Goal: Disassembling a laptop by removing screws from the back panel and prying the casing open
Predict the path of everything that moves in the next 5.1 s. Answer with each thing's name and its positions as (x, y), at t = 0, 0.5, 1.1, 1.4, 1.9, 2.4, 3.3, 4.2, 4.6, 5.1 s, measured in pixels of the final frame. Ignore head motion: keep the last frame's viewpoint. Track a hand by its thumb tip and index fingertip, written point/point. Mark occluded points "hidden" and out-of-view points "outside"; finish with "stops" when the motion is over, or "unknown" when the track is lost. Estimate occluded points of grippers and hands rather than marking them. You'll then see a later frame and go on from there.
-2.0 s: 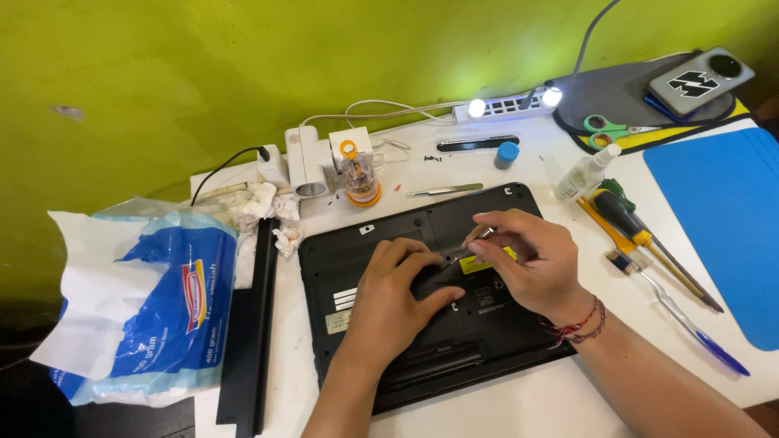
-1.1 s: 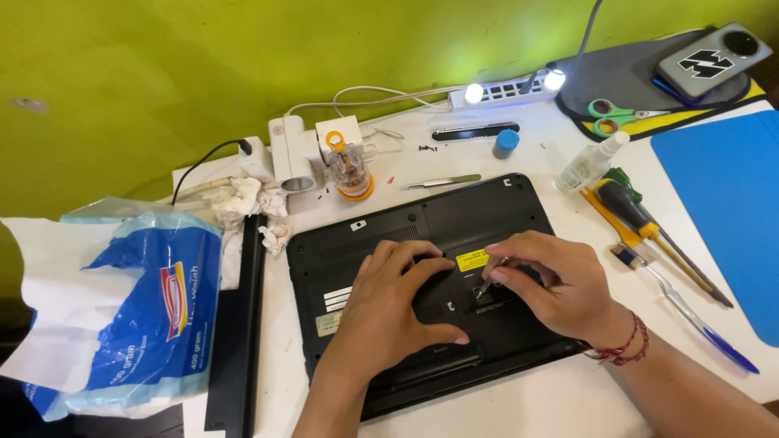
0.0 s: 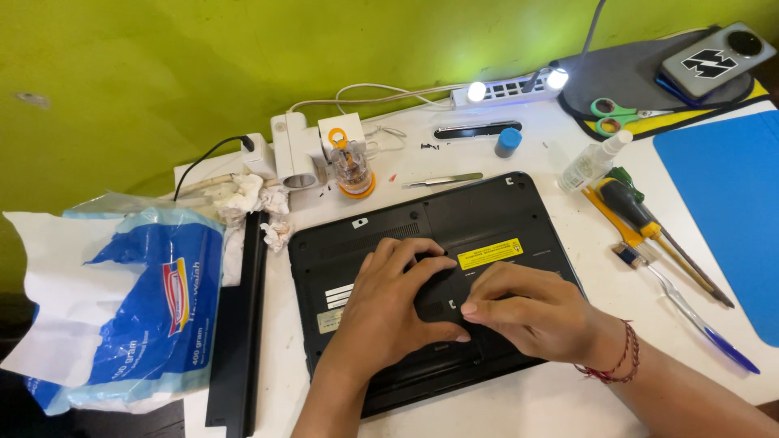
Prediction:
small silver precision screwdriver: (470, 304) (473, 304) (473, 303) (472, 300) (471, 302) (471, 302) (468, 304) (470, 302) (470, 302) (488, 292)
right hand: (478, 318)/(467, 311) (470, 318)/(473, 301) (474, 314)/(474, 302) (483, 308)/(476, 300) (475, 310)/(471, 296) (477, 308)/(471, 295) (477, 311)/(463, 301) (481, 307)/(466, 294) (474, 310)/(471, 294) (490, 294)/(495, 282)

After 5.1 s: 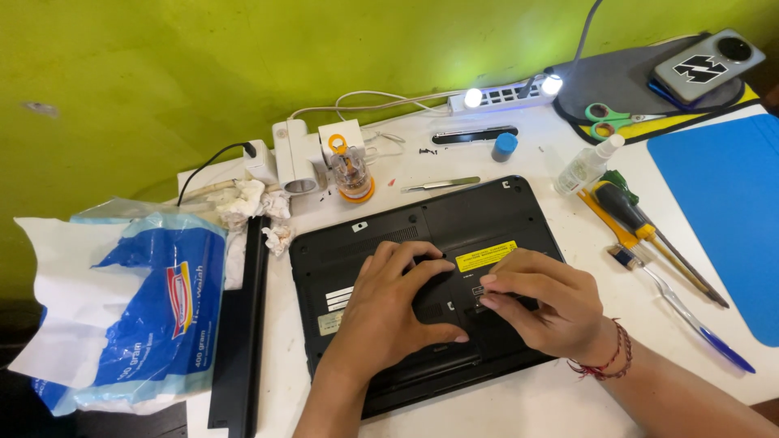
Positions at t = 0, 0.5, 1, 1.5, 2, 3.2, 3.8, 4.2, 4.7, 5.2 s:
small silver precision screwdriver: (484, 293) (485, 287) (483, 289) (481, 290) (486, 286) (577, 197) (568, 200) (552, 194) (550, 197) (542, 196)
left hand: (466, 338)/(453, 272) (458, 309)/(453, 307) (458, 313)/(447, 302) (459, 311)/(448, 303) (464, 325)/(450, 285) (465, 325)/(453, 277) stops
right hand: (486, 295)/(490, 282) (493, 285)/(505, 273) (491, 286)/(503, 276) (486, 290)/(498, 283) (495, 282)/(507, 270) (593, 183)/(599, 169) (579, 187)/(584, 176) (550, 202)/(554, 179) (551, 200)/(556, 181) (538, 207)/(539, 179)

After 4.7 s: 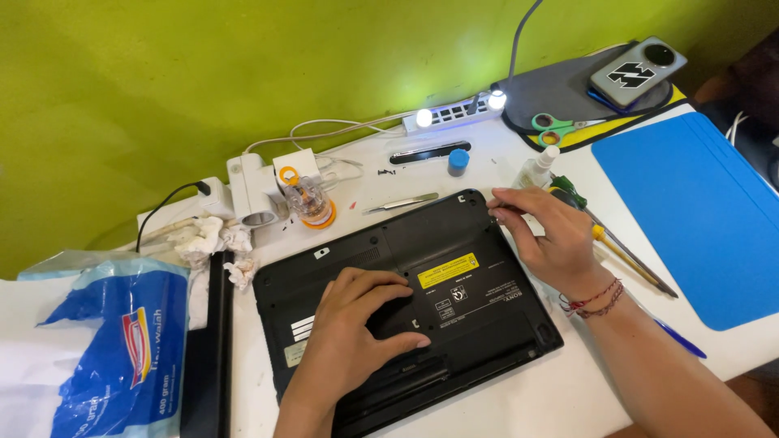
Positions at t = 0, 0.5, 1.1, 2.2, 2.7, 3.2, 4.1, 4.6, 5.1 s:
small silver precision screwdriver: (495, 209) (488, 209) (498, 206) (494, 209) (497, 204) (497, 207) (508, 209) (455, 262) (451, 264)
left hand: (428, 341)/(411, 294) (427, 342)/(412, 294) (427, 340)/(412, 295) (428, 340)/(411, 295) (428, 341)/(411, 294) (428, 341)/(411, 295) (424, 332)/(408, 289) (405, 301)/(401, 278) (403, 298)/(406, 294)
right hand: (497, 212)/(498, 194) (487, 219)/(483, 193) (491, 216)/(501, 190) (486, 216)/(495, 202) (490, 211)/(499, 197) (492, 215)/(499, 197) (506, 207)/(532, 192) (470, 256)/(483, 244) (467, 256)/(479, 245)

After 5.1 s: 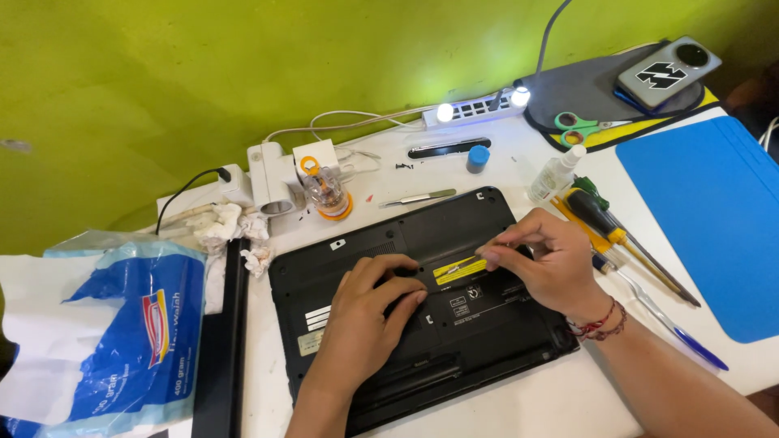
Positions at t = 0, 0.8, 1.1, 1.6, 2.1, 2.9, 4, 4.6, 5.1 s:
small silver precision screwdriver: (470, 262) (481, 206) (477, 197) (479, 197) (495, 198) (490, 216) (488, 225) (498, 235) (444, 257)
tiny black screw: hidden hidden hidden hidden hidden (452, 231) (451, 238) (462, 245) (424, 271)
left hand: (421, 294)/(424, 290) (391, 186)/(386, 187) (406, 170)/(403, 162) (409, 167)/(406, 168) (426, 161)/(423, 159) (447, 236)/(445, 228) (446, 244)/(447, 234) (399, 249)/(393, 228) (403, 289)/(390, 254)
right hand: (487, 255)/(500, 244) (500, 210)/(507, 205) (504, 206)/(505, 199) (503, 205)/(504, 198) (519, 196)/(515, 193) (520, 196)/(515, 202) (512, 210)/(507, 196) (515, 228)/(517, 201) (463, 255)/(452, 232)

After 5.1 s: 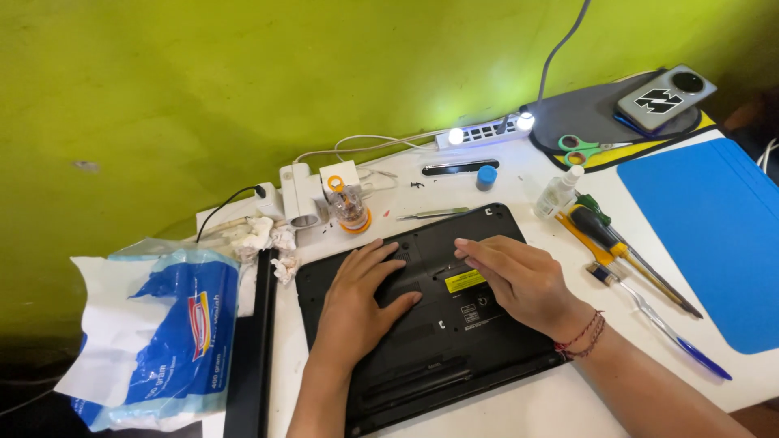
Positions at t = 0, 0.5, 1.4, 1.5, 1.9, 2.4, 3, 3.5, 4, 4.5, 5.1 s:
small silver precision screwdriver: (454, 264) (453, 267) (428, 262) stops
right hand: (471, 262)/(461, 241) (470, 265)/(461, 244) (432, 261)/(421, 249) (434, 258)/(426, 247) (432, 264)/(414, 251) (431, 263)/(413, 246) (433, 258)/(420, 247) (433, 256)/(422, 247) (432, 259)/(419, 248) (433, 264)/(422, 253) (434, 269)/(419, 252)

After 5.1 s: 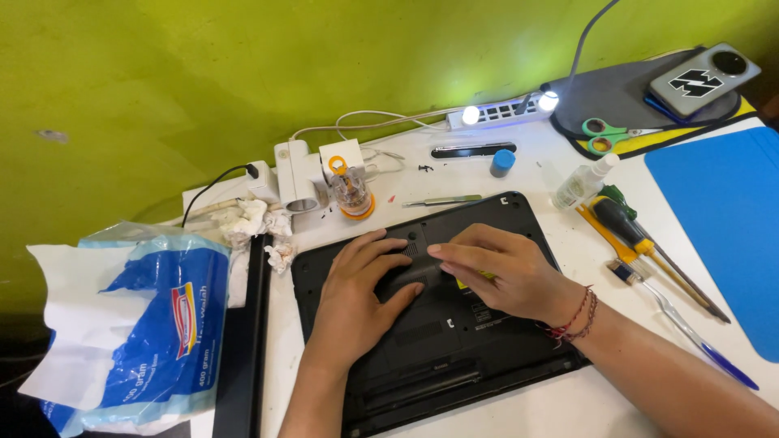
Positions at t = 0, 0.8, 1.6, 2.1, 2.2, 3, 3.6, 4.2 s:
small silver precision screwdriver: (439, 260) (438, 260) (439, 264) (480, 199) (471, 198) (449, 156) (454, 221) (435, 246)
tiny black screw: hidden hidden hidden hidden hidden (424, 165) (418, 232) (402, 260)
left hand: (419, 285)/(411, 260) (419, 287)/(408, 258) (419, 287)/(409, 258) (418, 286)/(411, 261) (419, 286)/(411, 262) (419, 286)/(409, 260) (409, 270)/(389, 241) (393, 263)/(397, 261)
right hand: (447, 266)/(432, 247) (449, 264)/(433, 245) (445, 265)/(437, 254) (499, 189)/(496, 182) (497, 185)/(496, 182) (455, 150)/(461, 150) (479, 209)/(478, 206) (457, 233)/(460, 231)

